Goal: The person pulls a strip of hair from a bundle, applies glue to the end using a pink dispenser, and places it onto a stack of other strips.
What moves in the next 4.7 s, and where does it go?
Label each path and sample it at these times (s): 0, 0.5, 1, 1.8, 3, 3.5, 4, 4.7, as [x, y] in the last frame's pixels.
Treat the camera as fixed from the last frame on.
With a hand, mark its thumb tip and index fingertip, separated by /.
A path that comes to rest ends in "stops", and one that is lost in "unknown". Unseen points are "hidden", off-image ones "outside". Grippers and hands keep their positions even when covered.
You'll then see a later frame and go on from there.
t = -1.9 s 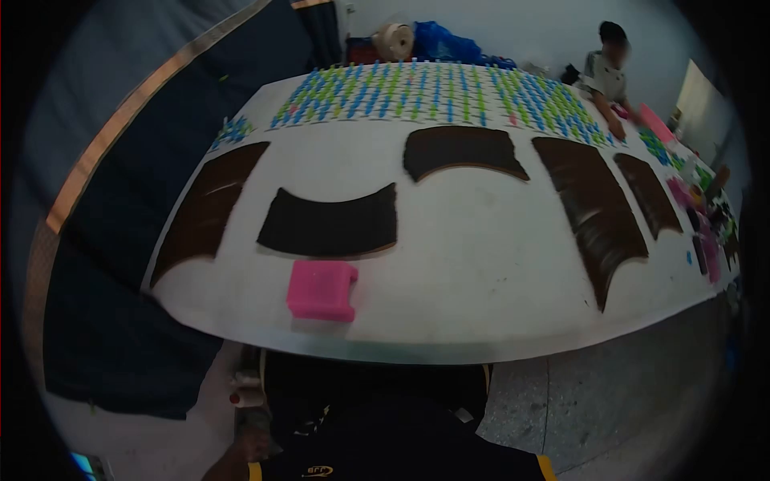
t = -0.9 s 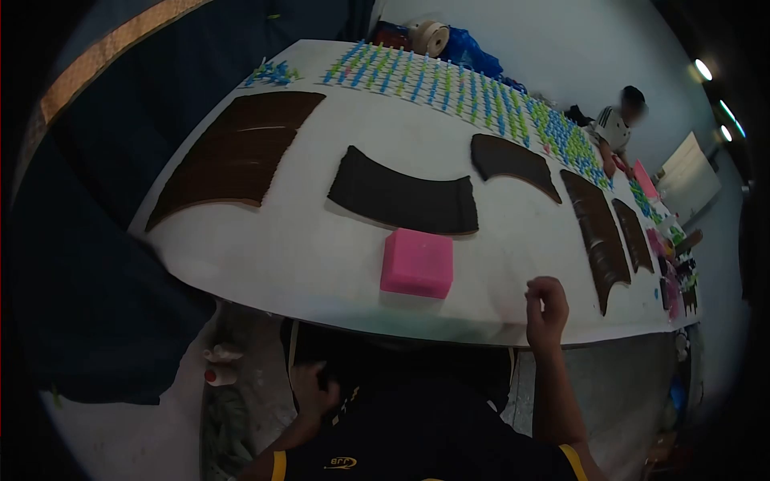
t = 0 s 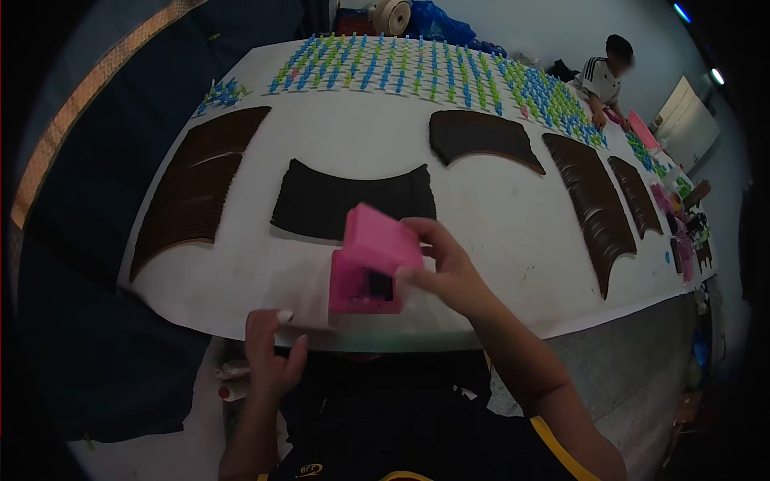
pink plastic lid: [383, 240] [544, 216] [539, 218] stops
pink roller glue dispenser: [366, 284] [368, 281] [383, 283] [383, 283] [381, 280] [373, 288] stops
thin brown strip: hidden hidden hidden hidden [280, 225] [285, 228] [298, 200] [312, 197]
left hand: [304, 338]/[284, 313] [360, 317]/[334, 251] [336, 280]/[317, 245] [334, 272]/[317, 238] [339, 247]/[340, 238] [336, 252]/[342, 247] [349, 256]/[347, 257] [346, 255]/[350, 263]
right hand: [390, 283]/[395, 236] [566, 219]/[531, 213] [416, 246]/[415, 226] [429, 236]/[428, 231] [411, 318]/[413, 242] [408, 275]/[405, 233] [385, 270]/[382, 260] [374, 274]/[378, 266]

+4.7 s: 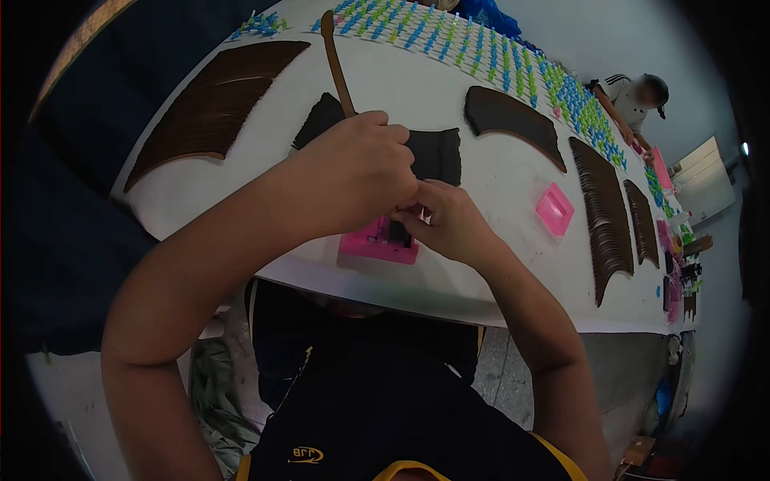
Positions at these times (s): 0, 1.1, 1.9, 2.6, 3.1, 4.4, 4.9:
thin brown strip: [353, 120] [341, 203] [454, 230] [507, 205] [512, 193] [392, 185] [288, 173]
left hand: [376, 186]/[379, 194] [371, 217]/[388, 215] [377, 215]/[394, 215] [405, 218]/[420, 212] [426, 224]/[432, 213] [249, 212]/[253, 200] [185, 199]/[185, 199]
right hand: [396, 215]/[403, 208] [434, 230]/[425, 223] [541, 259]/[538, 253] [595, 209]/[595, 203] [615, 177]/[614, 171] [494, 234]/[505, 218] [422, 216]/[429, 202]

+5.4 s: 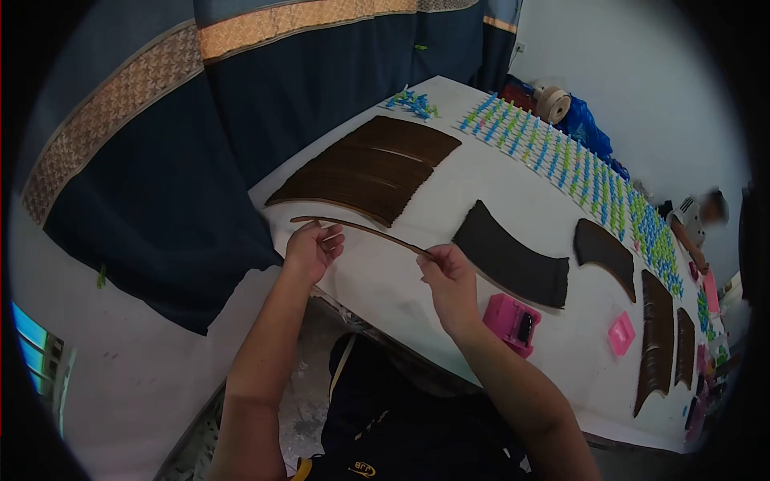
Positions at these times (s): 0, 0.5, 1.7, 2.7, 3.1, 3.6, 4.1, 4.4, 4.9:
thin brown strip: [365, 228] [335, 216] [330, 208] [330, 207] [330, 208] [330, 206] [333, 208] hidden hidden
left hand: [322, 230]/[325, 225] [315, 235]/[311, 232] [295, 218]/[280, 209] [334, 232]/[326, 221] [335, 230]/[326, 219] [336, 226]/[325, 211] [321, 241]/[318, 228] [338, 335]/[331, 322] [382, 413]/[384, 399]
right hand: [419, 258]/[422, 255] [389, 245]/[395, 245] [381, 240]/[385, 233] [364, 268]/[376, 248] [363, 264]/[381, 242] [364, 261]/[384, 238] [525, 282]/[527, 273] [596, 306]/[597, 302] [582, 322]/[588, 315]

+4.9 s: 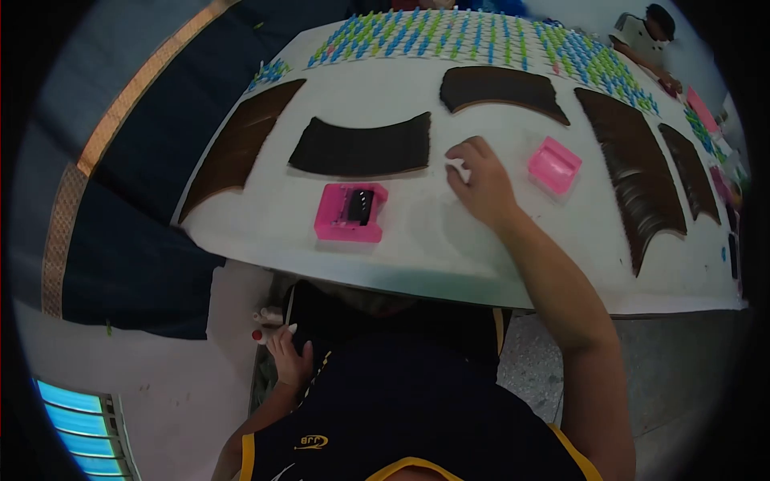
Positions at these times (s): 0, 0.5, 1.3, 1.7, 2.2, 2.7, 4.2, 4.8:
thin brown strip: hidden hidden hidden hidden hidden hidden [350, 173] [276, 158]
left hand: [304, 343]/[289, 326] [290, 234]/[279, 215] [305, 185]/[312, 182] [300, 190]/[308, 186] [303, 184]/[297, 163] [317, 177]/[301, 145] [341, 234]/[327, 170] [310, 170]/[316, 162]
right hand: [451, 170]/[451, 158] [448, 172]/[450, 158] [474, 165]/[477, 154] [475, 165]/[477, 159] [469, 168]/[470, 159] [409, 179]/[407, 159] [415, 170]/[419, 163] [356, 176]/[355, 166]

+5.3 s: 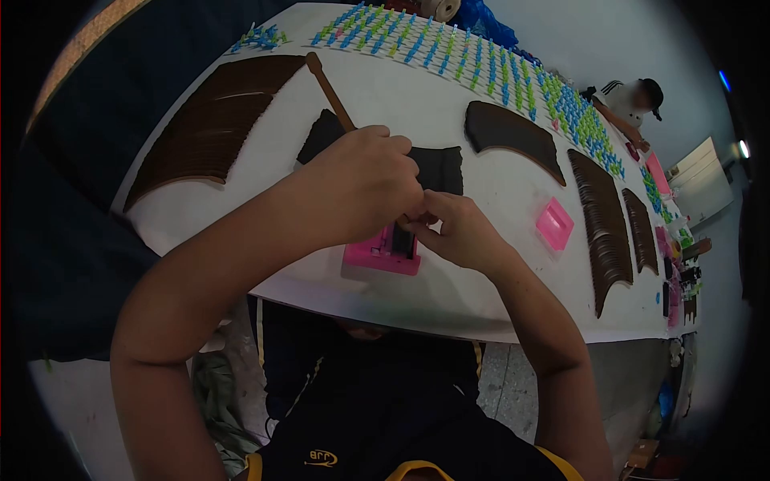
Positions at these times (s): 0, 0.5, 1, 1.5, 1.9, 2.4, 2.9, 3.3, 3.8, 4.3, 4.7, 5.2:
thin brown strip: [354, 132] [358, 134] [331, 171] [339, 209] [343, 213] [375, 223] [439, 236] [448, 236] [457, 236] [504, 207] [498, 205] [453, 180]
left hand: [385, 197]/[383, 204] [387, 200]/[386, 207] [364, 207]/[368, 210] [374, 228]/[385, 226] [376, 228]/[389, 227] [377, 229]/[391, 228] [379, 227]/[393, 226] [380, 222]/[396, 223] [384, 226]/[399, 226] [416, 229]/[430, 217] [427, 215]/[427, 203] [364, 171]/[367, 158]
right hand: [404, 224]/[411, 218] [398, 227]/[411, 218] [414, 230]/[409, 217] [434, 236]/[415, 229] [436, 238]/[419, 230] [469, 247]/[456, 240] [532, 265]/[525, 258] [535, 264]/[529, 257] [541, 262]/[535, 253] [608, 187]/[606, 174] [613, 198]/[612, 193] [553, 243]/[548, 241]

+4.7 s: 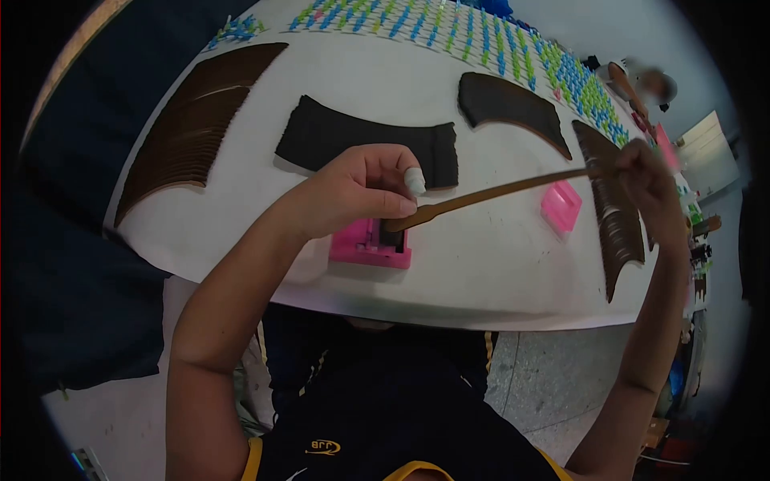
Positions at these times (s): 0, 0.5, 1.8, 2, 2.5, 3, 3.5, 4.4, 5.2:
thin brown strip: [496, 191] [442, 167] [444, 112] [451, 102] [418, 37] [374, 35] [366, 43] stops
left hand: [413, 209]/[412, 194] [335, 164]/[339, 149] [346, 153]/[344, 141] [320, 153]/[320, 140] [307, 89]/[310, 79] [324, 55]/[330, 49] [340, 54]/[343, 57] [333, 73]/[332, 62] [325, 119]/[325, 109]
right hand: [627, 178]/[626, 172] [561, 228]/[556, 226] [541, 188]/[545, 166] [543, 173]/[550, 159] [527, 95]/[529, 84] [436, 39]/[440, 36] [417, 49]/[419, 49] [422, 65]/[428, 55] [447, 200]/[446, 194]

